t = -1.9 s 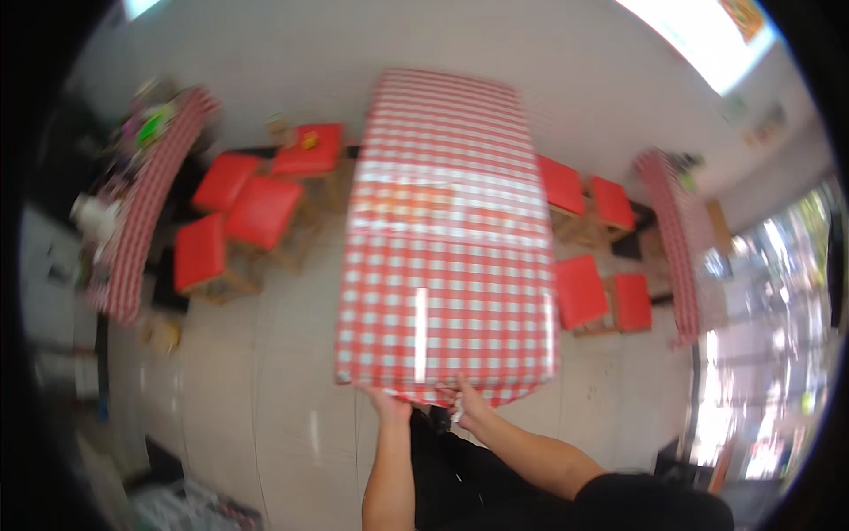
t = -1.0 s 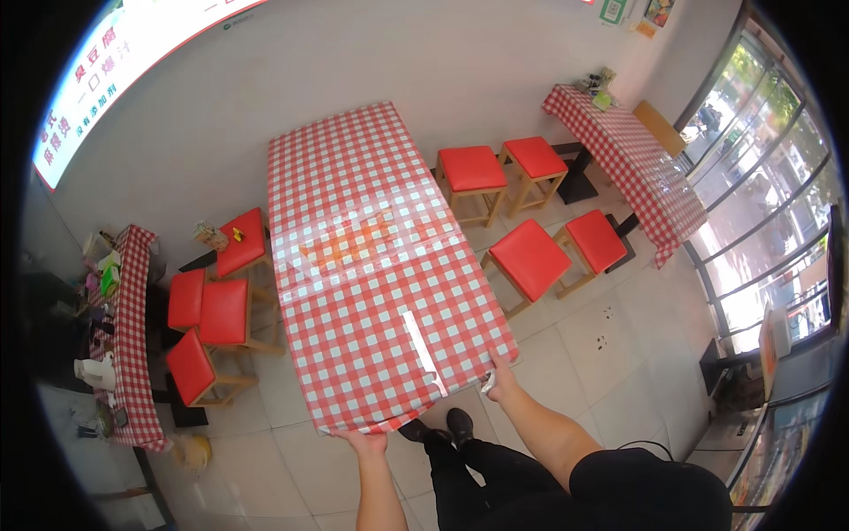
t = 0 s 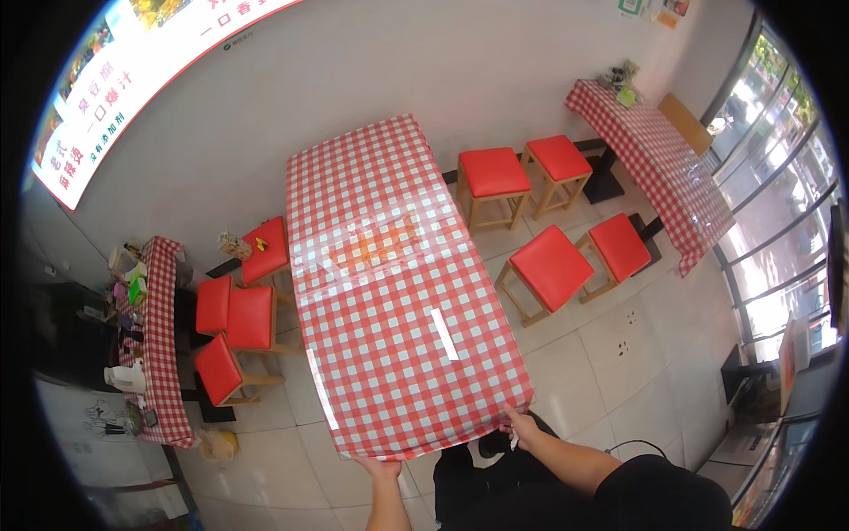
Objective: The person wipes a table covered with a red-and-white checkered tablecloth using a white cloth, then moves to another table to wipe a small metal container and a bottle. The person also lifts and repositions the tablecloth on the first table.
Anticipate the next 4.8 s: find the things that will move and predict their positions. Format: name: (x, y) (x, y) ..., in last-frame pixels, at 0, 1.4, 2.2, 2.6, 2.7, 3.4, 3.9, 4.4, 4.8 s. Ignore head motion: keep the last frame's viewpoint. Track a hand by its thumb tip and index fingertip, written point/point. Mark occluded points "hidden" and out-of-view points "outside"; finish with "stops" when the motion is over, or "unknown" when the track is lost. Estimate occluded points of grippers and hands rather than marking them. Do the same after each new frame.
clear glass tabletop sheet: (395, 279) (395, 279) (379, 240) (377, 240) (377, 241) (374, 241) (357, 244) (359, 223) (369, 211)
small white cloth: (513, 439) hidden (488, 253) (484, 256) (483, 258) (483, 259) (475, 276) (470, 269) (475, 275)
left hand: (347, 449)/(368, 430) (345, 385)/(328, 394) (301, 315)/(300, 324) (299, 322)/(299, 333) (299, 322)/(299, 333) (290, 318)/(291, 329) (266, 292)/(268, 317) (271, 245)/(271, 278) (294, 208)/(292, 241)
right hand: (505, 405)/(501, 414) (555, 279)/(550, 280) (472, 243)/(472, 241) (475, 242)/(469, 244) (474, 241)/(468, 245) (475, 242)/(468, 246) (473, 256)/(466, 261) (470, 251)/(466, 254) (474, 259)/(467, 262)

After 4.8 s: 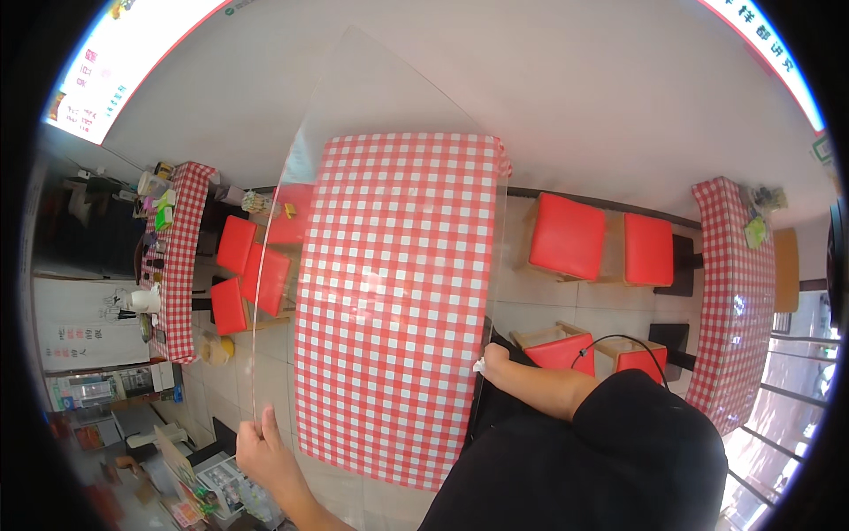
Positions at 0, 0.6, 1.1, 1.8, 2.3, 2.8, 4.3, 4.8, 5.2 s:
clear glass tabletop sheet: (385, 292) (447, 378) (480, 423) (519, 354) (519, 334) (555, 351) (626, 398) (616, 401) (594, 421)
red-and-white checkered tablecloth: (395, 295) (395, 295) (395, 295) (395, 295) (395, 295) (395, 295) (394, 342) (393, 360) (392, 379)
small white cloth: (479, 365) (502, 403) (517, 417) (528, 381) (526, 364) (564, 374) hidden hidden (643, 410)
left hand: (263, 405)/(262, 441) outside outside (546, 503)/(532, 515) (576, 444)/(565, 459) (579, 437)/(571, 453) (398, 482)/(409, 463) (390, 488)/(392, 477) (387, 495)/(390, 487)
right hand: (487, 348)/(480, 346) (511, 388)/(503, 387) (529, 401)/(522, 398) (539, 362)/(535, 362) (533, 346)/(528, 348) (569, 351)/(564, 352) (654, 340)/(652, 343) (658, 348)/(659, 337) (633, 375)/(639, 363)

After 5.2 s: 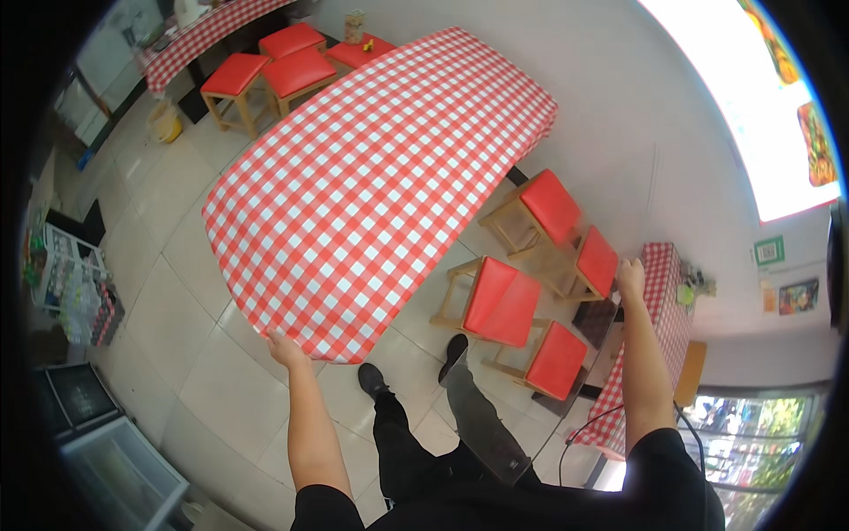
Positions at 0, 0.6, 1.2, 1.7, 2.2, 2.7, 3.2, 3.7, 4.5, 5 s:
clear glass tabletop sheet: (557, 332) (561, 312) (545, 325) (547, 318) (549, 326) (545, 330) (553, 318) (570, 296) stops
red-and-white checkered tablecloth: (378, 192) (409, 157) (413, 155) (402, 161) (394, 176) (398, 170) (411, 166) (441, 147) stops
small white cloth: (620, 313) (605, 293) (606, 293) (609, 288) (612, 282) (603, 273) (603, 275) hidden hidden hidden
left hand: (267, 331)/(270, 329) (280, 303)/(259, 304) (400, 296)/(377, 253) (391, 291)/(360, 257) (370, 290)/(327, 275) (388, 319)/(370, 308) (359, 332)/(352, 323) (416, 291)/(403, 249) (415, 290)/(412, 256) (410, 302)/(397, 267)
right hand: (625, 259)/(625, 261) (625, 254)/(622, 257) (622, 253)/(621, 255) (628, 247)/(626, 250) (627, 245)/(627, 246) (621, 243)/(619, 246) (624, 240)/(621, 243) (622, 247)/(621, 251) stops

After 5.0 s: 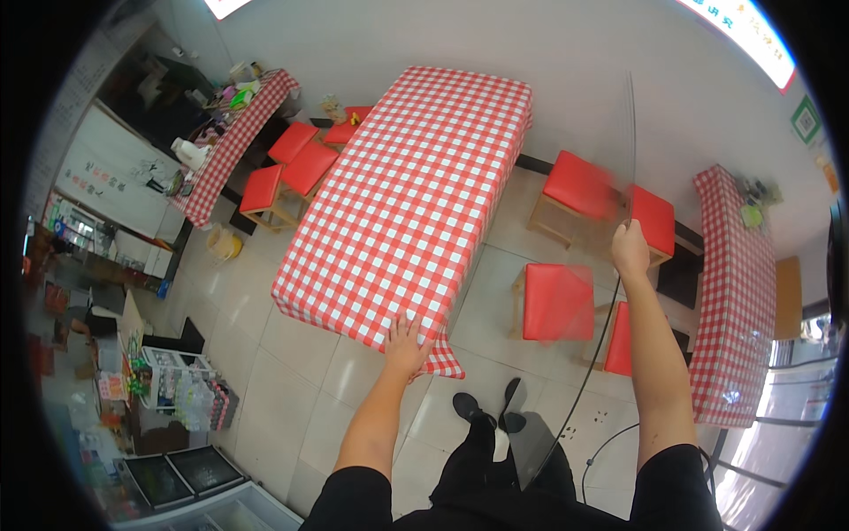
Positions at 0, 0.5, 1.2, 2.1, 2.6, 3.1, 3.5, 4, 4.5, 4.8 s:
clear glass tabletop sheet: (578, 292) (576, 309) (598, 298) (595, 277) (596, 266) (594, 269) (590, 263) (589, 262) (596, 271) (590, 282)
red-and-white checkered tablecloth: (418, 199) (418, 199) (406, 214) (433, 211) (438, 212) (437, 212) (426, 208) (422, 196) stops
left hand: (433, 343)/(416, 316) (403, 314)/(394, 296) (314, 239)/(303, 226) (344, 158)/(341, 163) (363, 159)/(353, 144) (373, 161)/(356, 146) (384, 162)/(370, 146) (474, 231)/(477, 199) (415, 264)/(412, 238) (390, 362)/(391, 334)
right hand: (622, 224)/(626, 226) (623, 228)/(628, 223) (662, 251)/(665, 246) (662, 261)/(665, 257) (651, 256)/(655, 252) (655, 263)/(656, 257) (641, 254)/(643, 249) (637, 253)/(640, 249) (634, 252)/(637, 248) (628, 247)/(632, 244)

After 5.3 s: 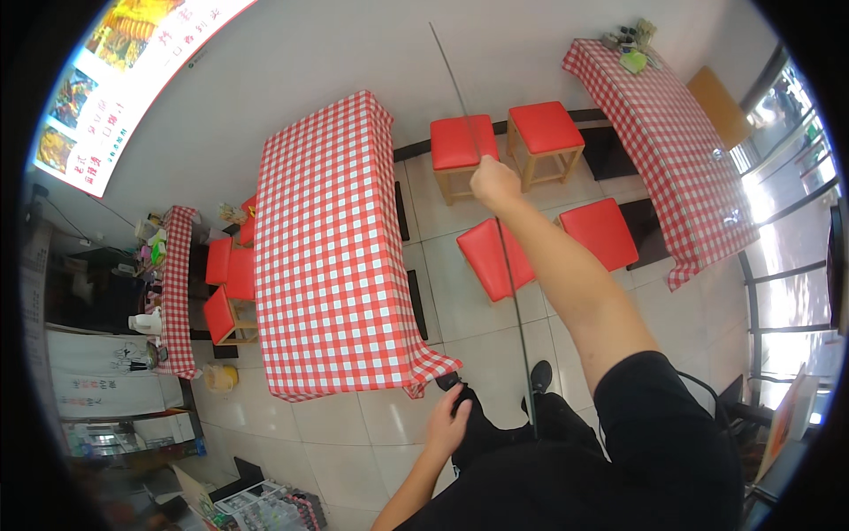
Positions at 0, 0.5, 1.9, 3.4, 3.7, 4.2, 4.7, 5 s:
clear glass tabletop sheet: (497, 239) (501, 238) (475, 197) (340, 190) (323, 208) (317, 220) stops
small white cloth: hidden hidden (502, 225) (517, 242) (481, 210) (425, 203) (409, 199) (406, 196)
left hand: (470, 406)/(460, 389) (541, 346)/(509, 316) (518, 274)/(509, 278) (223, 365)/(232, 400) (231, 334)/(236, 365) (247, 308)/(249, 327) (250, 301)/(259, 317) (256, 300)/(265, 314)
right hand: (484, 173)/(487, 170) (486, 174)/(490, 170) (495, 197)/(494, 209) (493, 208)/(495, 222) (450, 182)/(454, 193) (404, 179)/(410, 188) (391, 176)/(396, 185) (389, 174)/(393, 182)

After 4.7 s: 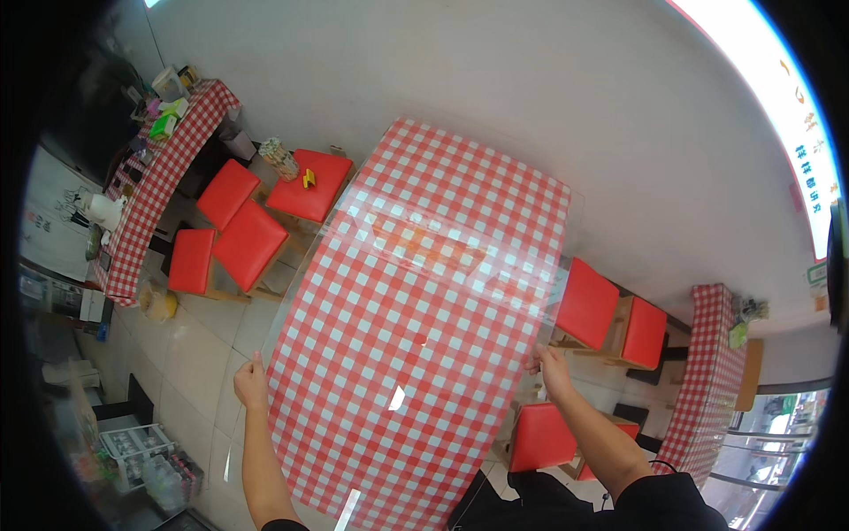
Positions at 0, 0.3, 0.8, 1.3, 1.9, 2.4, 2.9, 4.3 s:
clear glass tabletop sheet: (417, 312) (419, 310) (419, 311) (417, 313) (418, 311) (417, 312) (394, 318) (394, 318)
red-and-white checkered tablecloth: (414, 312) (414, 312) (414, 312) (414, 312) (414, 312) (414, 312) (414, 312) (392, 382)
left hand: (255, 353)/(258, 377) (261, 348)/(265, 368) (268, 351)/(270, 365) (272, 348)/(271, 358) (273, 348)/(267, 358) (272, 349)/(264, 358) (258, 340)/(248, 346) (426, 523)/(407, 527)
right hand: (539, 345)/(534, 357) (537, 339)/(532, 348) (530, 332)/(525, 340) (532, 329)/(529, 340) (528, 325)/(527, 342) (526, 326)/(528, 342) (534, 312)/(546, 328) (576, 463)/(575, 451)

